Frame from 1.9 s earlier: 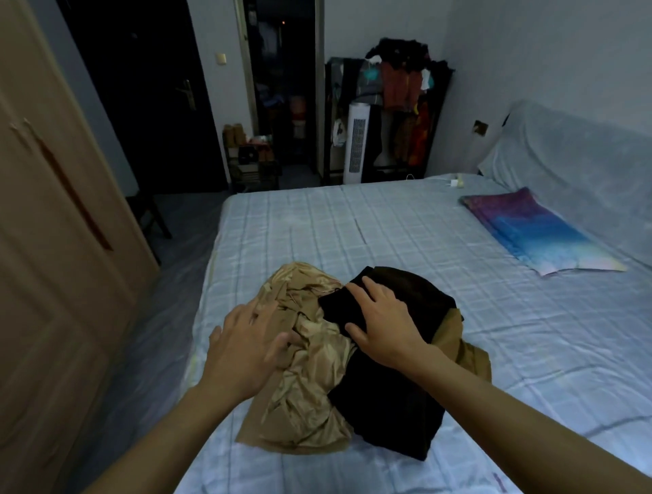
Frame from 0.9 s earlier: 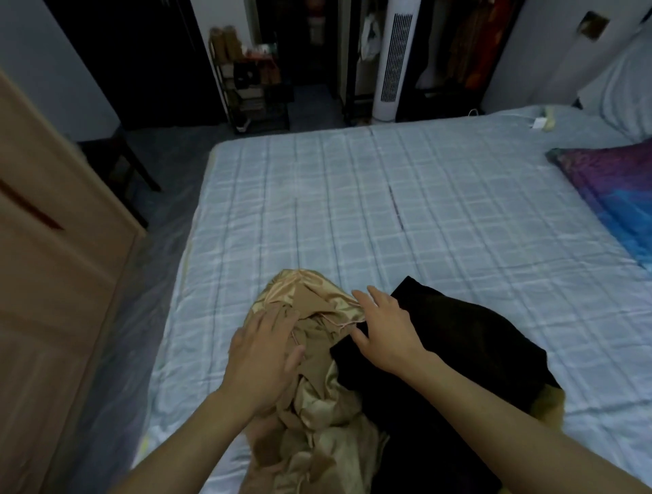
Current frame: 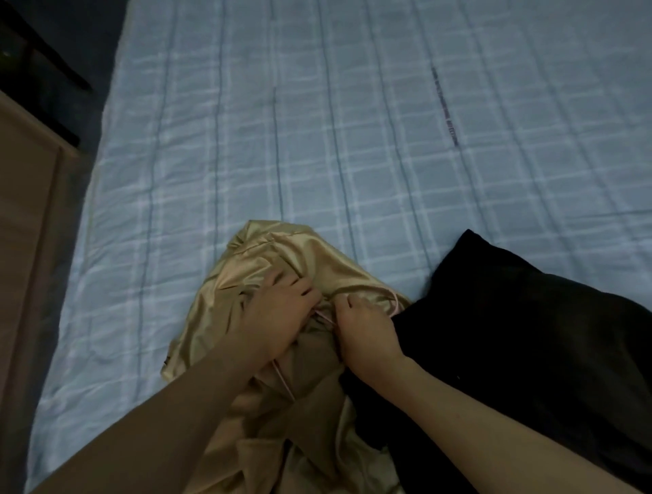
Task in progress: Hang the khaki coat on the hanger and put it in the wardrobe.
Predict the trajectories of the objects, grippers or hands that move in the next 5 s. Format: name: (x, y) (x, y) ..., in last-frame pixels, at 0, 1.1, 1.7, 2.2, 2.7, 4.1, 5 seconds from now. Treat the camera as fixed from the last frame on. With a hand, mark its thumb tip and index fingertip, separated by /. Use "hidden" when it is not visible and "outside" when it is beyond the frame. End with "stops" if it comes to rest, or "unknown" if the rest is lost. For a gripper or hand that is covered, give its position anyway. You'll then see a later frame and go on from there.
khaki coat: (301, 377) outside hidden hidden hidden hidden hidden

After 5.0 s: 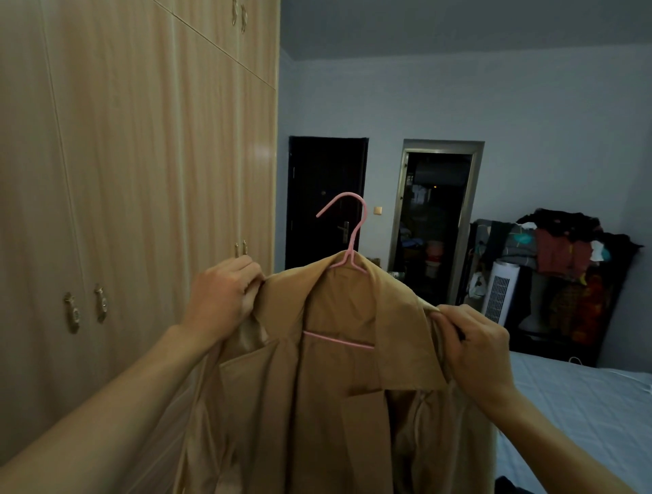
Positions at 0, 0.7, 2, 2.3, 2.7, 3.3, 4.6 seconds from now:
khaki coat: (336, 392) (343, 387) (345, 411) (338, 414) (345, 418) (325, 419) outside
pink hanger: (349, 257) (365, 228) (346, 250) (330, 250) (337, 247) (327, 258) outside
left hand: (257, 278)/(255, 285) (347, 290)/(349, 291) (300, 282)/(311, 280) (294, 293)/(303, 287) (301, 294)/(314, 289) (285, 301)/(305, 272) outside
right hand: (439, 312)/(431, 309) (437, 317)/(431, 316) (441, 312)/(435, 310) (423, 308)/(413, 306) (378, 284)/(365, 290) (348, 307)/(337, 287) outside

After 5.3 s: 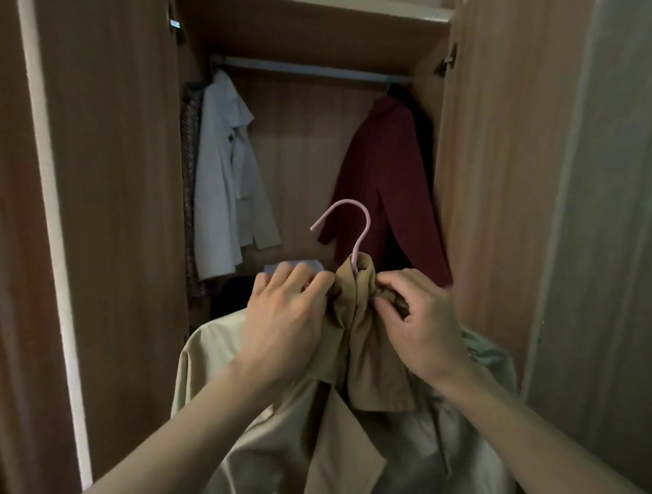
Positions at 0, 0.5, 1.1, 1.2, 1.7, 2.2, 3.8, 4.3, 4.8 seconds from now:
khaki coat: (346, 402) (316, 336) (338, 265) (335, 255) (306, 203) (306, 173) (357, 154) (361, 162) (367, 205)
pink hanger: (354, 263) (326, 243) (338, 200) (336, 194) (318, 156) (334, 120) (381, 90) stops
left hand: (315, 295)/(322, 290) (294, 275)/(302, 254) (317, 219)/(321, 212) (315, 212)/(319, 208) (306, 169)/(305, 167) (328, 131)/(326, 125) unknown
right hand: (374, 296)/(372, 279) (340, 267)/(340, 255) (348, 218)/(348, 209) (346, 211)/(345, 202) (327, 172)/(328, 165) (340, 132)/(341, 128) (362, 139)/(363, 123) (374, 159)/(376, 144) (377, 167)/(381, 152)

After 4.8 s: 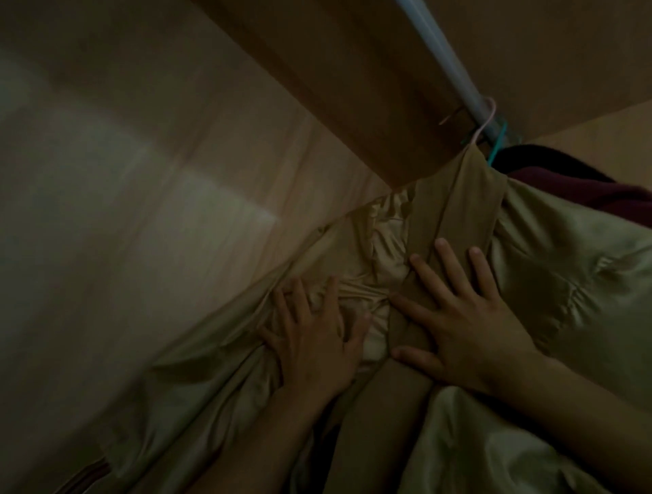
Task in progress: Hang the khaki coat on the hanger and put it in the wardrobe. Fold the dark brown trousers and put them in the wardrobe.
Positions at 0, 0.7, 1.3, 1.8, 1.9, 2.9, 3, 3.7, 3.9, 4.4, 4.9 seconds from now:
left hand: (364, 314)/(329, 274) (385, 457)/(327, 372) outside outside outside unknown
right hand: (392, 349)/(399, 302) (375, 485)/(379, 395) outside outside unknown

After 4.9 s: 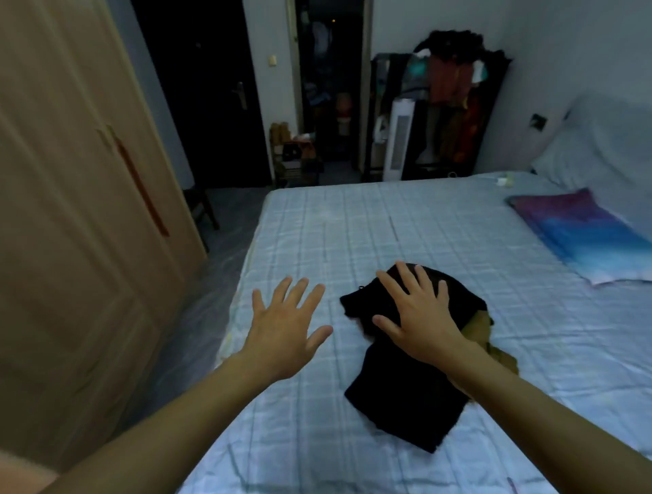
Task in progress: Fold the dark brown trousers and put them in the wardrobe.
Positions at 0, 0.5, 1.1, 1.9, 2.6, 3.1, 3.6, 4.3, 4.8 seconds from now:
dark brown trousers: (418, 367) (418, 367) (418, 367) (418, 367) (418, 367) (425, 337) (433, 305) (442, 263) (416, 274)
left hand: (332, 322)/(321, 280) (367, 285)/(360, 255) (425, 291)/(413, 265) (440, 266)/(429, 249) (431, 298)/(434, 281) (423, 279)/(428, 271) (412, 256)/(413, 255) (409, 171)/(420, 167) (341, 219)/(349, 214)
right hand: (373, 313)/(380, 266) (422, 290)/(432, 249) (474, 277)/(479, 247) (484, 259)/(489, 239) (444, 306)/(438, 285) (454, 276)/(445, 271) (485, 232)/(470, 219) (502, 208)/(502, 204) (469, 203)/(473, 199)

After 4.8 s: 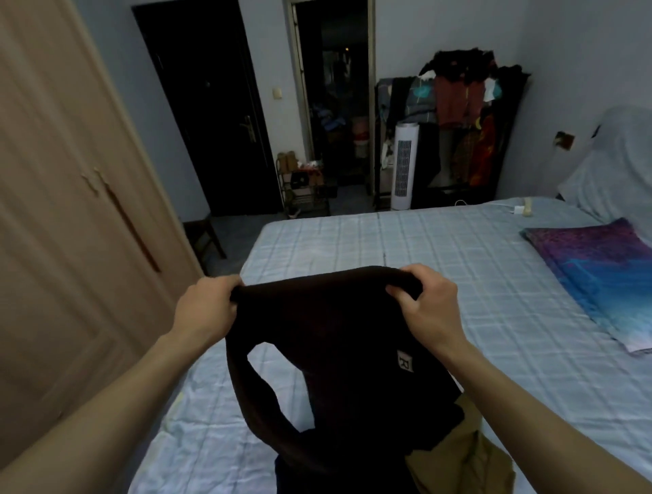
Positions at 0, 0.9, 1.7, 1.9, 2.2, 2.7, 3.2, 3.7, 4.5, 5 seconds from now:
dark brown trousers: (346, 362) (301, 431) (288, 365) (276, 356) (278, 350) (287, 364) (255, 268) (14, 16) (255, 277) (255, 347)
left hand: (230, 303)/(242, 295) (253, 352)/(258, 341) (250, 265)/(237, 251) (232, 245)/(214, 237) (205, 244)/(192, 233) (148, 275)/(149, 265) outside/(3, 92) unknown
right hand: (390, 285)/(393, 280) (262, 357)/(251, 342) (250, 431)/(309, 338) (242, 442)/(297, 344) (274, 425)/(288, 360) (345, 312)/(339, 298) (315, 128)/(316, 94) unknown

